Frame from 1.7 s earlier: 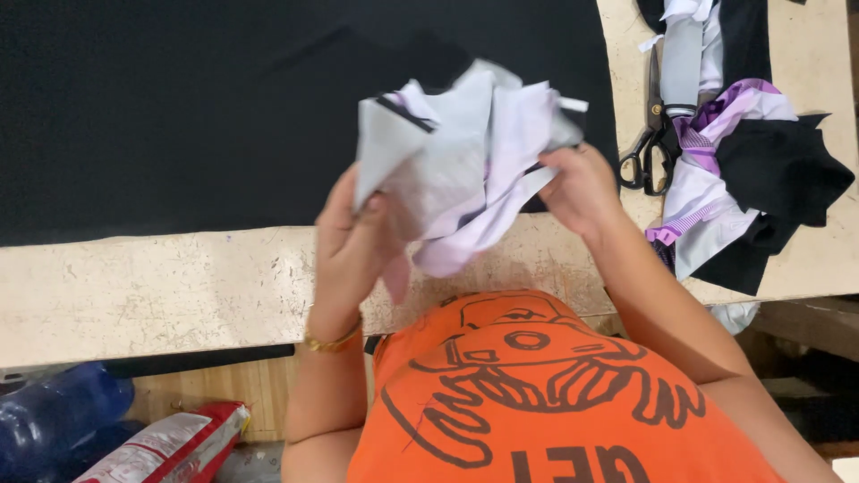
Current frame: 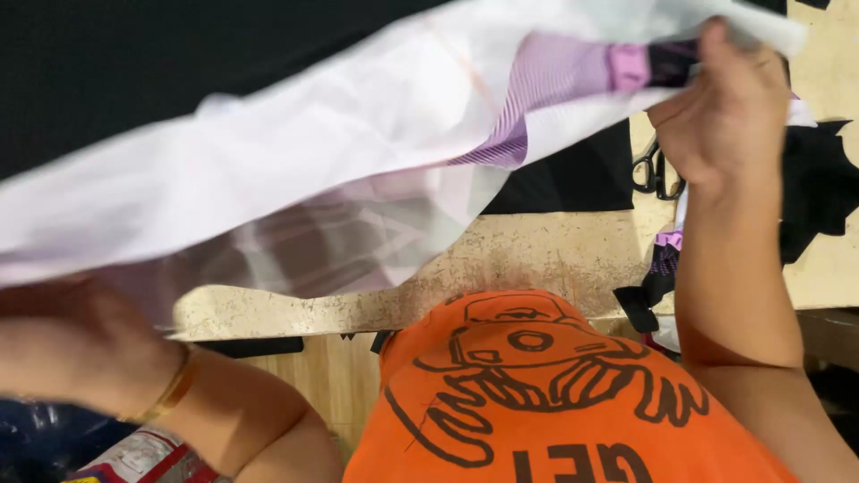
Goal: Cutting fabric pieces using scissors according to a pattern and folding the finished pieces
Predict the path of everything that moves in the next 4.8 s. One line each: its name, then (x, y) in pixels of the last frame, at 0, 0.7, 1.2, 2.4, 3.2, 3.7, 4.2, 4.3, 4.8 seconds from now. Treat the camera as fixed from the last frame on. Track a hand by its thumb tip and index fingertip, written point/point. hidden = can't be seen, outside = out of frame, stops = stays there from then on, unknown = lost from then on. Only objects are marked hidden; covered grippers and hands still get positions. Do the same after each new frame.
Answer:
crumpled white and lilac fabric piece: (376, 148) (410, 181) (388, 173) (578, 179) (588, 185) (706, 219) (779, 241) (747, 226) (723, 210)
printed fabric pattern with orange lines: hidden hidden hidden hidden (485, 269) (485, 269) (556, 242) (513, 232) (396, 179)
left hand: outside (232, 198)/(236, 224) (90, 160)/(106, 193) (408, 225)/(416, 190) (408, 202)/(416, 182) (405, 159)/(441, 156) (520, 243)/(514, 246) (470, 216)/(473, 204) (373, 183)/(333, 126)
right hand: (710, 30)/(689, 20) (635, 94)/(634, 120) (769, 57)/(728, 61) (754, 155)/(755, 132) (713, 167)/(642, 157) unknown

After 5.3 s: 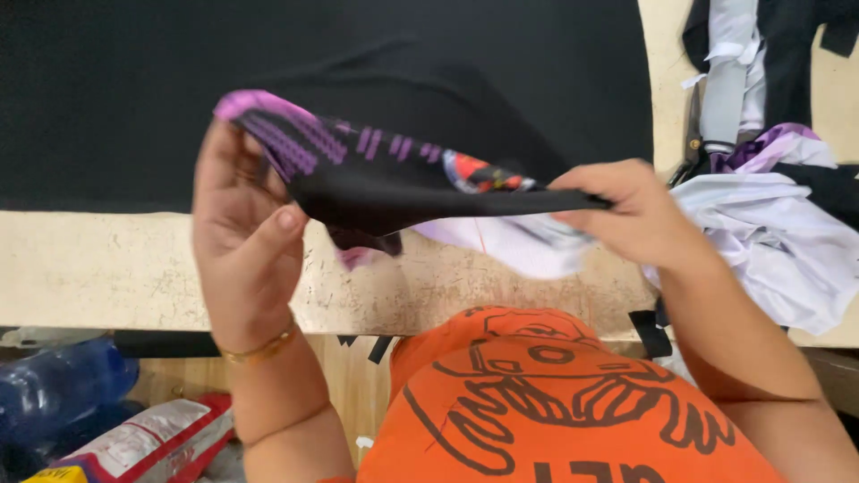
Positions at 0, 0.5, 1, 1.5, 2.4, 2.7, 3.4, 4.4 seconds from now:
printed fabric pattern with orange lines: (416, 188) (457, 166) (455, 165) (455, 165) outside outside (441, 56) (433, 83)
left hand: (298, 199)/(233, 94) (432, 185)/(405, 154) (348, 205)/(330, 196) (319, 242)/(318, 254) outside outside (268, 107)/(259, 104) (439, 198)/(431, 182)
right hand: (559, 217)/(549, 191) (597, 120)/(595, 115) (610, 183)/(622, 156) (612, 185)/(617, 182) unknown

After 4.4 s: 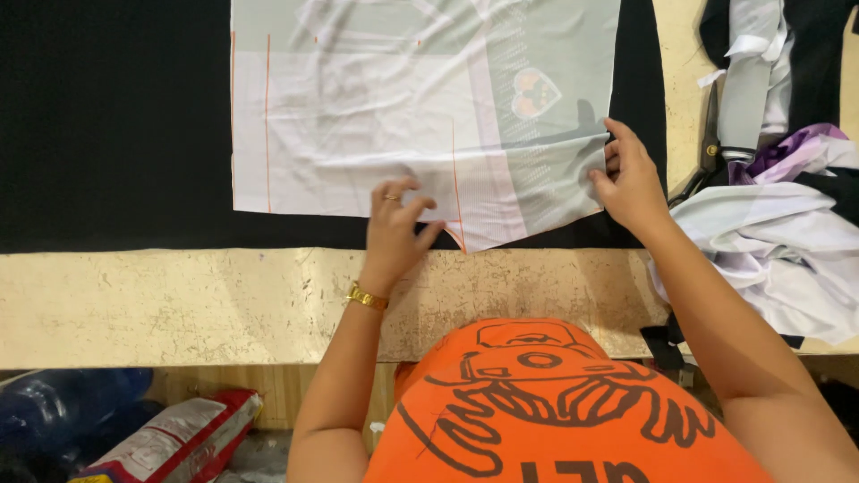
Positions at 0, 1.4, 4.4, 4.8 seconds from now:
printed fabric pattern with orange lines: (423, 107) (417, 141) hidden (410, 32)
left hand: (436, 221)/(426, 207) (464, 238)/(459, 247) unknown

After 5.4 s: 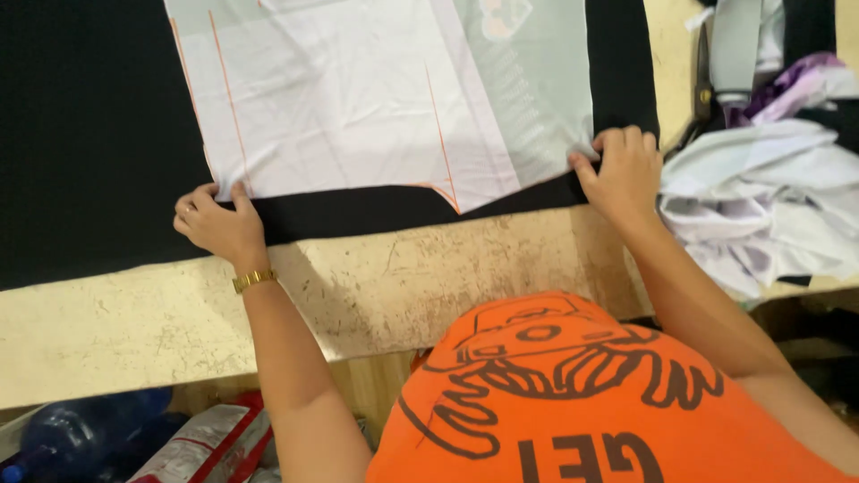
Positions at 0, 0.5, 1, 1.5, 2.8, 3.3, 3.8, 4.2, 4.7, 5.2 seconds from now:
printed fabric pattern with orange lines: (389, 81) (391, 72) (402, 94) stops
black tailor scissors: (703, 97) (703, 97) (703, 97) (703, 97) (698, 108) (692, 179) (618, 279) (615, 248) (617, 243) (617, 225)
left hand: (240, 186)/(215, 191) (225, 187)/(201, 189) (228, 182)/(178, 164) (241, 202)/(201, 193) (403, 179)/(354, 146) (548, 245)/(528, 189) stops
right hand: (572, 163)/(601, 149) (582, 166)/(609, 143) (556, 178)/(603, 125) (548, 196)/(585, 141) (667, 172)/(697, 163) (672, 250)/(667, 229) (629, 307)/(618, 322) (616, 273)/(604, 286) (616, 268)/(609, 284) (608, 251)/(614, 272)

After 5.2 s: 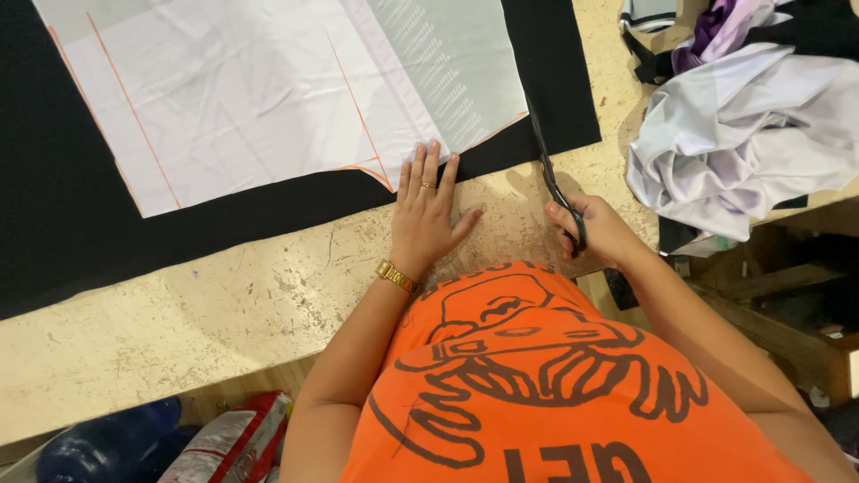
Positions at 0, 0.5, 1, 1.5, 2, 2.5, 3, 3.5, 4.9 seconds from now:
black tailor scissors: (552, 174) (542, 147) (537, 118) (528, 93) (519, 65) (508, 27) (504, 11) outside outside
right hand: (547, 204)/(558, 224) (531, 174)/(546, 199) (527, 137)/(545, 175) (519, 105)/(540, 151) (506, 68)/(530, 123) (494, 30)/(521, 93) (492, 14)/(518, 77) (485, 7)/(514, 66) outside/(497, 6)

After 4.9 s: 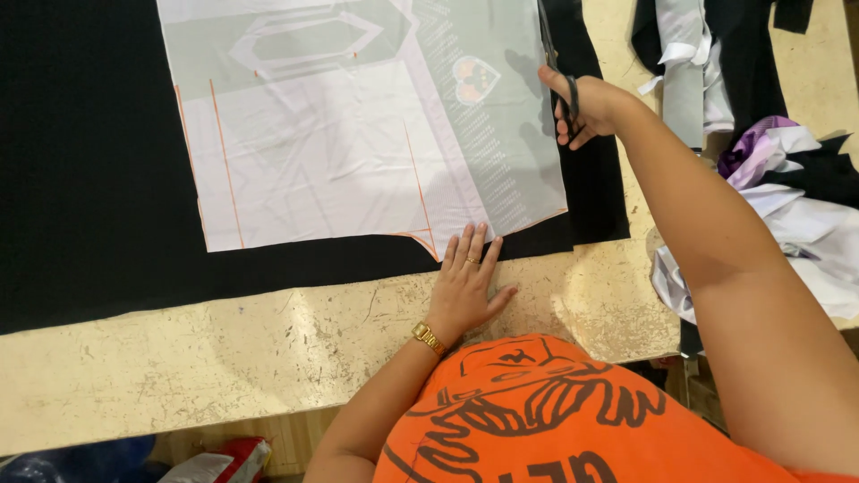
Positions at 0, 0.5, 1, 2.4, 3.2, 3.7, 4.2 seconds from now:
black tailor scissors: (554, 64) (552, 42) (557, 22) outside outside outside outside
right hand: (539, 66)/(555, 114) (536, 43)/(552, 94) (539, 19)/(555, 69) outside/(543, 26) outside outside outside

